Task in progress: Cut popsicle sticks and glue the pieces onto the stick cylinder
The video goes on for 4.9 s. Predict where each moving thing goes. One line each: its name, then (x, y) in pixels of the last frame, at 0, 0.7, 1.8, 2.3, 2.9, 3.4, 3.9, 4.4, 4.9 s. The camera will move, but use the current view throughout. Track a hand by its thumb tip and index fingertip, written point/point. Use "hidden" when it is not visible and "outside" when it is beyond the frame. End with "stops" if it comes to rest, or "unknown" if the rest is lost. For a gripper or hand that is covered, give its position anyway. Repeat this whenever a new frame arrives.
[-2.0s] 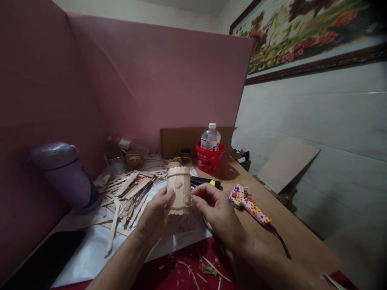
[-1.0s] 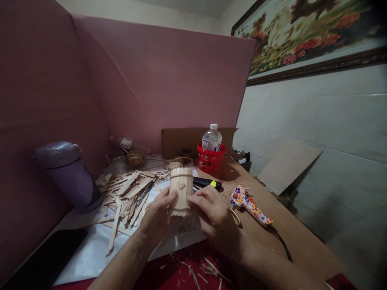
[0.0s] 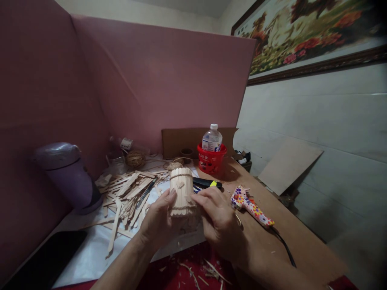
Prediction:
popsicle stick cylinder with twine: (182, 193) (182, 193) (168, 184) (163, 184) (178, 191) (184, 196) (184, 196) stops
left hand: (180, 191)/(185, 190) (181, 192)/(185, 188) (166, 183)/(170, 178) (161, 182)/(166, 177) (178, 191)/(183, 185) (184, 195)/(189, 190) (185, 195)/(189, 189) (188, 197)/(192, 190) (188, 206)/(189, 187)
right hand: (201, 206)/(188, 197) (199, 212)/(184, 202) (195, 213)/(192, 217) (184, 243)/(182, 246) (196, 207)/(194, 210) (196, 197)/(196, 202) (201, 213)/(193, 211) (198, 223)/(187, 216) (199, 225)/(190, 216)

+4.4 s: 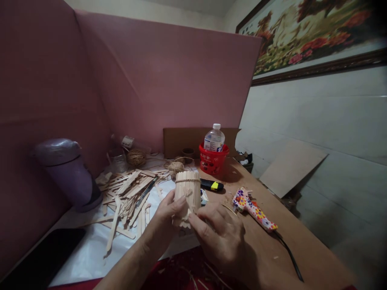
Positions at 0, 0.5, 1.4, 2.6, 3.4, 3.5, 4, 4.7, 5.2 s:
left hand: (189, 198)/(193, 190) (189, 207)/(190, 187) (187, 203)/(190, 187) (187, 201)/(189, 185) (190, 203)/(186, 182) (189, 202)/(184, 180) stops
right hand: (199, 225)/(188, 217) (200, 227)/(191, 217) (202, 225)/(188, 212) (197, 227)/(187, 209) (201, 213)/(194, 204) (201, 213)/(195, 204) (203, 216)/(194, 206) (199, 225)/(188, 212) (199, 224)/(188, 208)

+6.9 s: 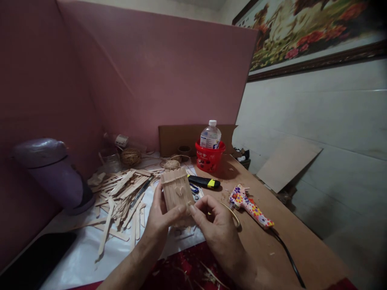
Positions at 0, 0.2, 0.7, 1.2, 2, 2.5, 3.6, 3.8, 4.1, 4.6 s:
left hand: (185, 202)/(170, 177) (187, 202)/(174, 180) (184, 205)/(182, 188) (184, 205)/(179, 182) (182, 203)/(174, 178) (185, 205)/(175, 179) (182, 207)/(163, 176) (181, 206)/(168, 176) (186, 206)/(175, 181) (185, 203)/(176, 182)
right hand: (192, 206)/(195, 216) (192, 207)/(193, 214) (193, 211)/(190, 212) (194, 220)/(184, 217) (194, 228)/(181, 210) (193, 224)/(182, 212) (191, 215)/(186, 218) (194, 218)/(186, 216) (194, 218)/(187, 214) (195, 214)/(190, 214)

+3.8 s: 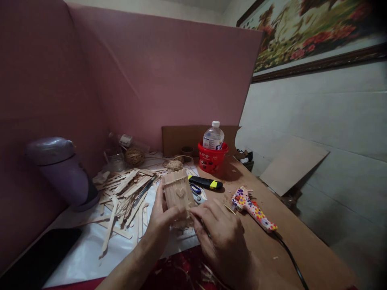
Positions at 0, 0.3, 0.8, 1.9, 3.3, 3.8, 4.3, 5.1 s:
popsicle stick cylinder with twine: (179, 197) (180, 196) (179, 196) (186, 200) (185, 203) (185, 199) (180, 195) (181, 197)
small cut popsicle stick sliver: (189, 209) (190, 208) (190, 208) (195, 204) (191, 207) (194, 201) (188, 207) (190, 209)
left hand: (184, 205)/(171, 176) (189, 205)/(178, 181) (188, 203)/(179, 181) (187, 197)/(185, 178) (192, 206)/(187, 184) (185, 204)/(187, 184) (184, 205)/(183, 183) (188, 205)/(184, 185)
right hand: (197, 218)/(189, 215) (197, 218)/(190, 214) (198, 214)/(193, 214) (202, 202)/(200, 208) (199, 206)/(196, 207) (205, 203)/(201, 206) (196, 221)/(190, 213) (201, 223)/(191, 212)

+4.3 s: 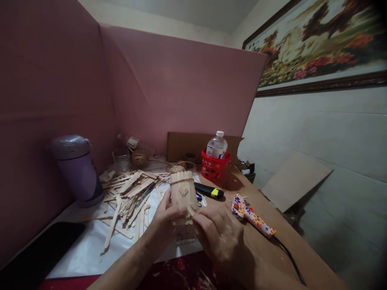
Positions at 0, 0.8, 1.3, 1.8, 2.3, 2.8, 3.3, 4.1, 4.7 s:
popsicle stick cylinder with twine: (184, 198) (185, 200) (185, 201) (185, 201) (186, 201) (190, 204) stops
left hand: (188, 207)/(186, 187) (192, 207)/(188, 189) (192, 208)/(189, 189) (191, 208)/(189, 189) (190, 208)/(189, 191) (192, 211)/(194, 192) (194, 210)/(194, 192) stops
right hand: (198, 224)/(193, 216) (202, 227)/(193, 215) (202, 229)/(193, 217) (203, 228)/(194, 217) (203, 229)/(194, 219) (203, 210)/(202, 210) (199, 210)/(199, 214) stops

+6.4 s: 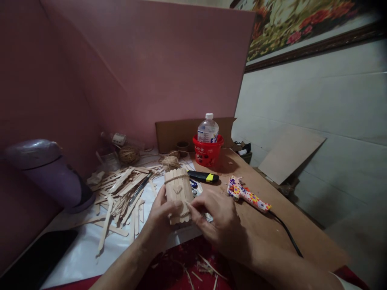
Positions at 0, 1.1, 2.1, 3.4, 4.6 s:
left hand: (183, 200)/(181, 184) (179, 201)/(176, 184) (181, 201)/(177, 183) (177, 200)/(177, 182) (182, 202)/(164, 174)
right hand: (192, 206)/(193, 212) (193, 221)/(180, 211) (190, 226)/(181, 209) (195, 214)/(184, 206) (185, 208)/(188, 212)

